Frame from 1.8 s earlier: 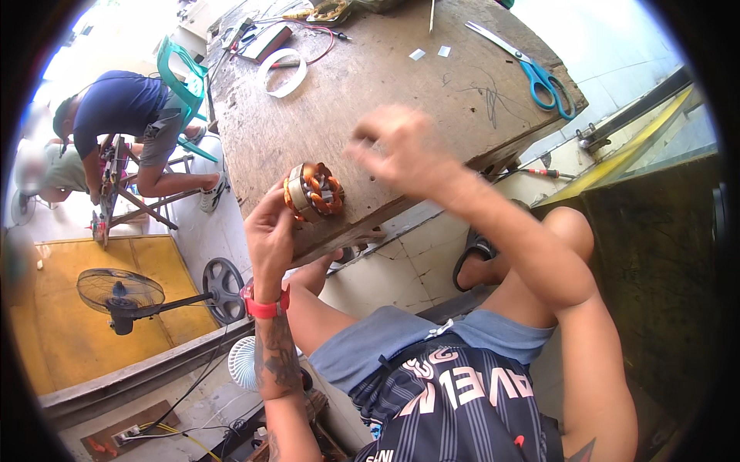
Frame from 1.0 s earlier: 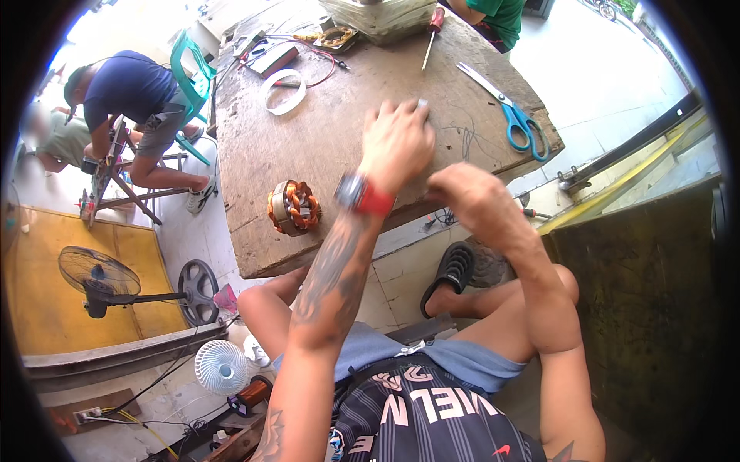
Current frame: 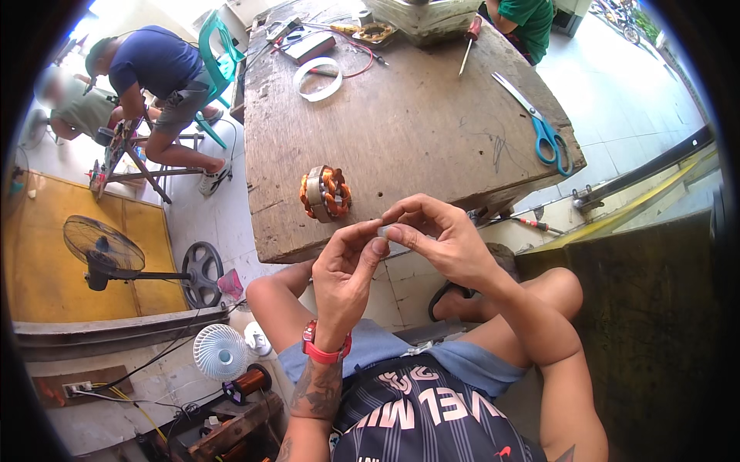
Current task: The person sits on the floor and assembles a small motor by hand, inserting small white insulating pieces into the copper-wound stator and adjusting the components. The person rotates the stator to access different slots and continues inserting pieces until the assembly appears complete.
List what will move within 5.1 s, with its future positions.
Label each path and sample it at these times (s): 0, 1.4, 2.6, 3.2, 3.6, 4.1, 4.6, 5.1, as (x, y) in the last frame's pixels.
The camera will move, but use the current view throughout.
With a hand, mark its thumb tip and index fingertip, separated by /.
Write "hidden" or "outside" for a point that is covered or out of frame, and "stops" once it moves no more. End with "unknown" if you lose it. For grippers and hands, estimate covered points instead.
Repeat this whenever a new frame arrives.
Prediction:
small white insulating pieces: (384, 232) (375, 248) hidden hidden hidden hidden (399, 154) (402, 156)
left hand: (380, 245)/(376, 223) (370, 258)/(363, 242) (330, 236)/(302, 209) (337, 233)/(313, 210) (338, 240)/(315, 213) (339, 240)/(331, 217) (335, 233)/(320, 201) (325, 229)/(319, 194)
right hand: (392, 234)/(390, 226) (388, 253)/(385, 235) (387, 202)/(385, 188) (340, 206)/(355, 195) (348, 213)/(346, 197) (343, 207)/(345, 194) (398, 160)/(404, 152) (362, 233)/(338, 205)

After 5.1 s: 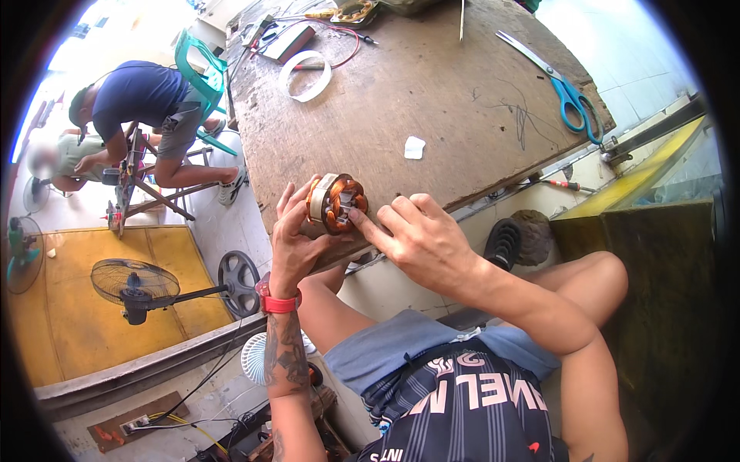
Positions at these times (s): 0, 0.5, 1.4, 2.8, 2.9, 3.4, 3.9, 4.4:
left hand: (347, 235)/(334, 200) (350, 236)/(340, 195) (348, 235)/(340, 195) (344, 233)/(326, 208) (345, 233)/(327, 207) (341, 226)/(319, 189) (343, 226)/(319, 198) (318, 254)/(312, 240)
right hand: (386, 236)/(355, 212) (383, 229)/(367, 209) (369, 229)/(368, 214) (367, 225)/(356, 202) (368, 223)/(357, 203) (369, 236)/(358, 218) (371, 226)/(377, 198) (440, 291)/(444, 277)

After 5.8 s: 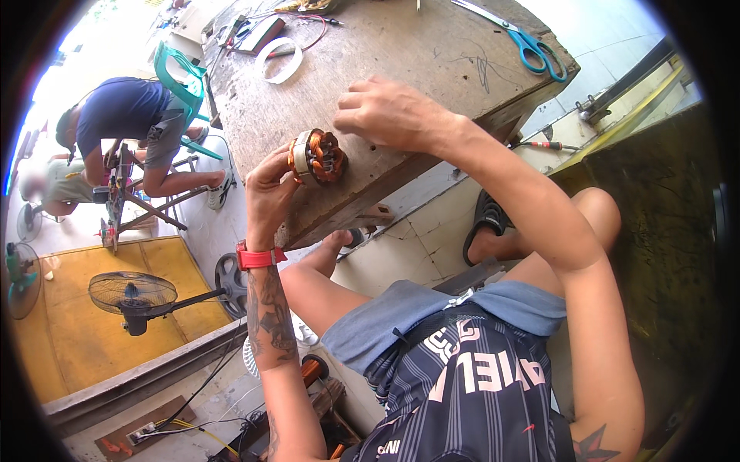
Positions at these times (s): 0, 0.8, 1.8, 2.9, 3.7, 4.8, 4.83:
small white insulating piece: hidden hidden (315, 128) (316, 125) (318, 126) (290, 133) (294, 129)
left hand: (300, 171)/(307, 149) (301, 171)/(300, 149) (323, 167)/(311, 129) (323, 164)/(311, 126) (321, 165)/(313, 127) (285, 140)/(283, 122) (286, 134)/(284, 118)
right hand: (354, 125)/(345, 123) (333, 154)/(338, 136) (332, 159)/(338, 137) (344, 156)/(341, 143) (357, 166)/(340, 143) (389, 143)/(383, 123) (391, 143)/(386, 124)

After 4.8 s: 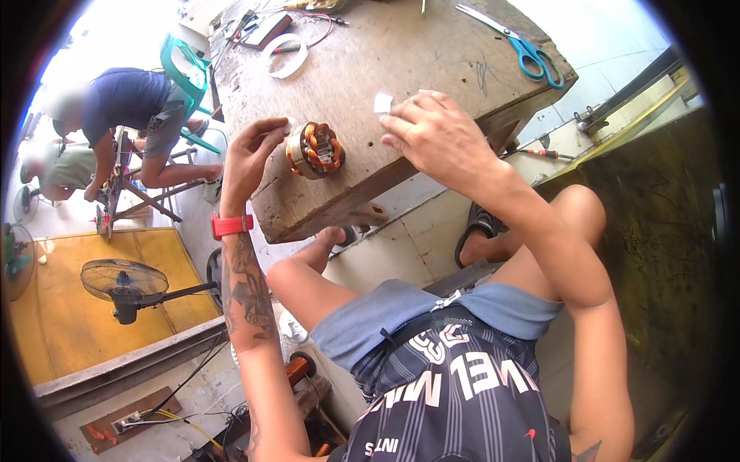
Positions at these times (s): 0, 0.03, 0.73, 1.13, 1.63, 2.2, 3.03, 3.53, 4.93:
copper-wound motor stator: (314, 150) (314, 150) (325, 145) (247, 154) (290, 192) (259, 163) (314, 150) (311, 149) (306, 143)
small white insulating piece: (290, 122) (294, 118) (339, 54) stops
small dark brown tape roll: hidden hidden hidden (330, 115) (340, 69) stops
left hand: (285, 129)/(284, 112) (286, 123)/(285, 108) (298, 129)/(303, 115) (190, 151)/(210, 124) (236, 175)/(254, 143) (222, 170)/(225, 140) (324, 169)/(310, 164) (321, 167)/(310, 166) (291, 145)/(308, 145)
right hand: (385, 136)/(381, 116) (387, 137)/(384, 118) (380, 144)/(388, 122) (333, 131)/(329, 103) (280, 234)/(262, 162) (382, 34)/(374, 56) (326, 174)/(325, 148) (331, 175)/(325, 148) (315, 156)/(320, 139)

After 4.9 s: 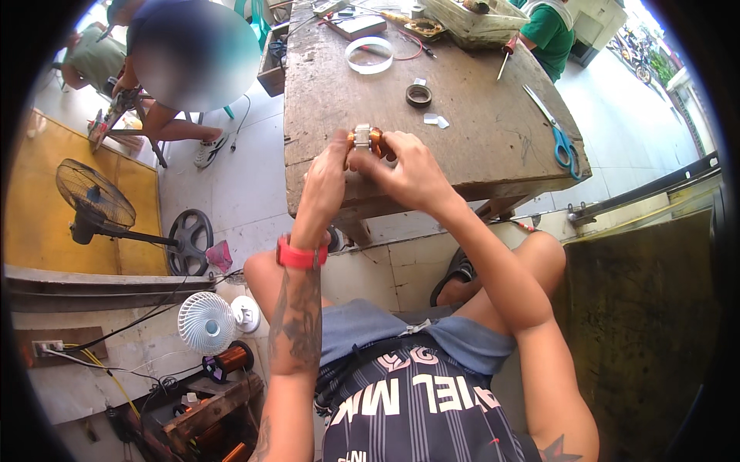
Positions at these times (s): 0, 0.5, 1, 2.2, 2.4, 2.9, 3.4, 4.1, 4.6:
copper-wound motor stator: (364, 142) (365, 146) (368, 137) (367, 143) (367, 144) (367, 144) (367, 144) (389, 152) (385, 154)
left hand: (355, 137)/(362, 145) (375, 161)/(361, 156) (355, 142)/(367, 146) (410, 153)/(408, 148) (446, 235)/(431, 223) (428, 106)/(433, 67) (415, 95)/(405, 59) (334, 122)/(357, 114) (182, 199)/(207, 186)
right hand: (368, 157)/(376, 146) (375, 173)/(380, 152) (368, 153)/(374, 148) (486, 133)/(452, 135) (414, 149)/(379, 207) (405, 184)/(400, 209) (402, 189)/(398, 216) (383, 189)/(388, 120) (382, 187)/(386, 127)

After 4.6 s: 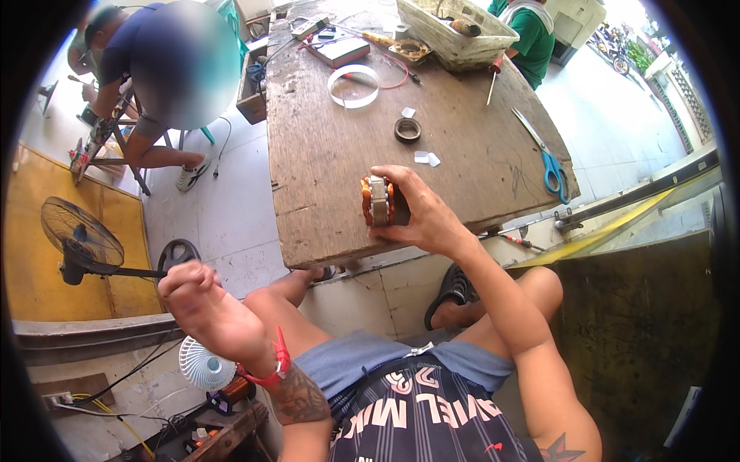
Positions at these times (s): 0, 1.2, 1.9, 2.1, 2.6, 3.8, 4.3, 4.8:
left hand: (183, 286)/(205, 264) (294, 198)/(312, 196) (361, 192)/(375, 204) (354, 193)/(373, 206) (346, 125)/(386, 159) (363, 215)/(366, 198) (380, 237)/(365, 214) (357, 215)/(372, 209)
right hand: (376, 232)/(377, 170) (420, 179)/(403, 194) (393, 186)/(383, 210) (395, 189)/(382, 210) (421, 120)/(352, 128) (390, 210)/(385, 199) (385, 239)/(388, 203) (394, 211)/(383, 204)

